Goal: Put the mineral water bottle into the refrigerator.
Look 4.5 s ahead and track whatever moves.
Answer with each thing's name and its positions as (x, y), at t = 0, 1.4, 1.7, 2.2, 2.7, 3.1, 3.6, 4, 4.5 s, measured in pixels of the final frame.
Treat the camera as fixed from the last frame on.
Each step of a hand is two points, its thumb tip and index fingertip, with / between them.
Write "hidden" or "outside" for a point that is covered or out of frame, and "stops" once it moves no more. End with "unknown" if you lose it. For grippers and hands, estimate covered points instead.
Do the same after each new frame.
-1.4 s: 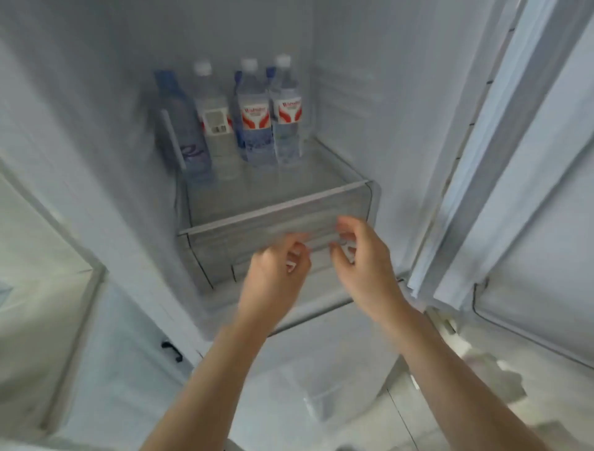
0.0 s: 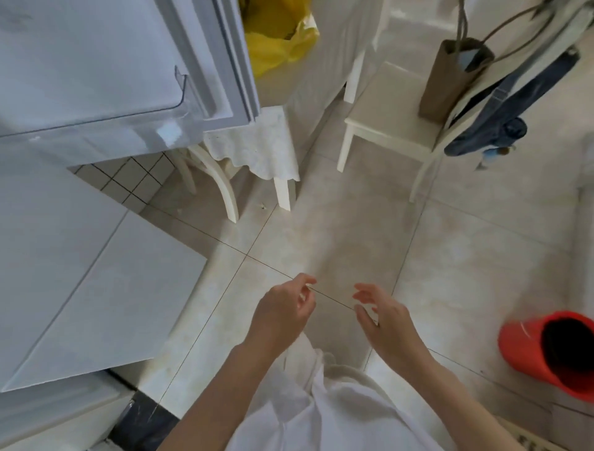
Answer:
left hand: (313, 292)/(318, 282) (317, 44)/(317, 50) (298, 25)/(295, 32) outside outside (200, 13)/(185, 4) outside outside outside
right hand: (356, 307)/(352, 289) (349, 36)/(344, 34) (326, 6)/(320, 5) outside outside outside outside outside outside

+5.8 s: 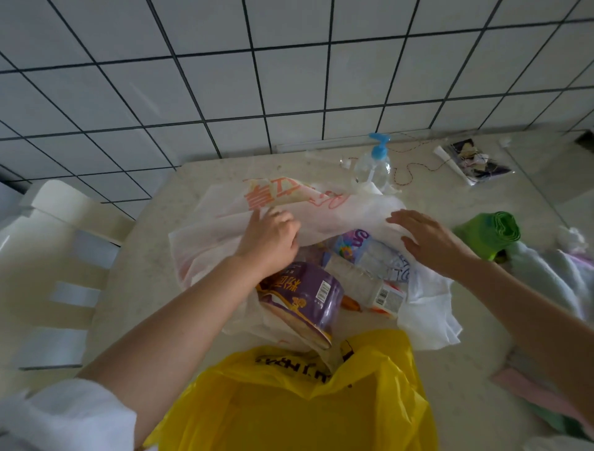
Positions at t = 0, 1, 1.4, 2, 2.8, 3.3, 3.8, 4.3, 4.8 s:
white plastic shopping bag with red print: (311, 237) (300, 250) (300, 250) (300, 250) (300, 250) (300, 250) (300, 250) hidden hidden
white-capped water bottle with red label: (367, 285) (401, 307) (393, 314) (365, 317) (358, 362) outside outside hidden hidden
purple-capped water bottle with rainbow label: (373, 256) (395, 267) (401, 269) (408, 325) (414, 352) outside outside hidden hidden
left hand: (293, 237)/(291, 236) (391, 309)/(399, 302) (383, 314)/(393, 298) (381, 342)/(353, 288) (395, 409)/(354, 343) outside unknown
right hand: (407, 239)/(391, 219) (408, 290)/(416, 273) (417, 286)/(422, 264) (418, 323)/(415, 292) (394, 378)/(412, 328) outside unknown

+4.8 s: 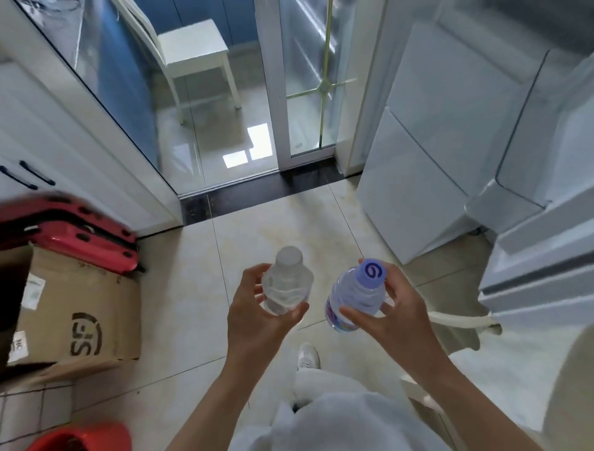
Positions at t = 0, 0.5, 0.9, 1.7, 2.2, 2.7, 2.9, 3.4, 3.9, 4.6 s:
white-capped water bottle with red label: (287, 283) (293, 120) (325, 26) outside outside outside outside outside outside outside
purple-capped water bottle with rainbow label: (355, 296) (337, 129) (360, 35) outside outside outside outside outside outside outside
left hand: (313, 306)/(275, 269) (312, 158)/(291, 127) (332, 80)/(327, 42) outside outside outside outside outside outside outside
right hand: (338, 313)/(357, 269) (325, 155)/(351, 126) (350, 65)/(383, 45) outside outside outside outside outside outside outside

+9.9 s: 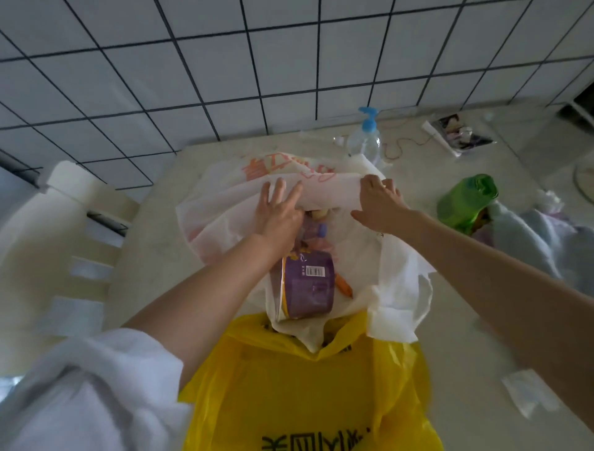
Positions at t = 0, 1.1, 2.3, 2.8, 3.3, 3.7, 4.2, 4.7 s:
purple-capped water bottle with purple lettering: (311, 229) (311, 229) (301, 224) (306, 222) (295, 194) (271, 202) outside hidden
white-capped water bottle with white label: hidden hidden hidden hidden (348, 225) (344, 203) (284, 404) outside
left hand: (286, 226)/(296, 214) (282, 181)/(293, 156) (285, 234)/(300, 211) (292, 229)/(304, 208) (297, 215)/(287, 195) (292, 212)/(263, 176) (175, 398)/(116, 365) outside
right hand: (352, 212)/(366, 180) (388, 184)/(360, 158) (390, 226)/(359, 231) (393, 249)/(355, 240) (344, 243)/(347, 203) (326, 230)/(342, 187) (247, 449)/(286, 348) outside

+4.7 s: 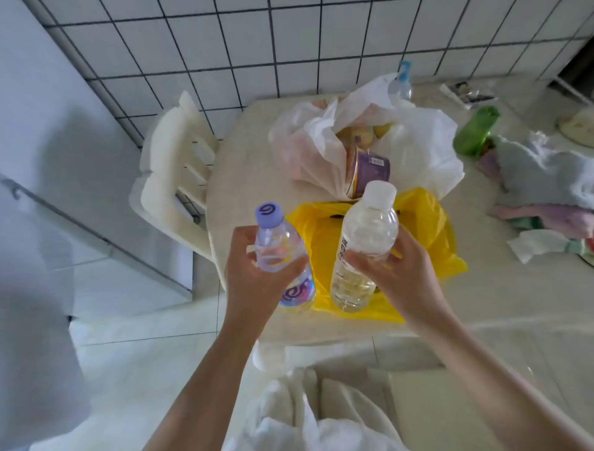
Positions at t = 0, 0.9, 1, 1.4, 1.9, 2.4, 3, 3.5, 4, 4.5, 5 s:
purple-capped water bottle with purple lettering: (282, 256) outside outside outside outside outside outside outside outside outside outside
white-capped water bottle with white label: (365, 247) outside outside outside outside outside outside outside outside outside outside
left hand: (306, 257)/(275, 236) outside outside outside outside outside outside outside outside outside outside
right hand: (347, 258)/(362, 222) outside outside outside outside outside outside outside outside outside outside

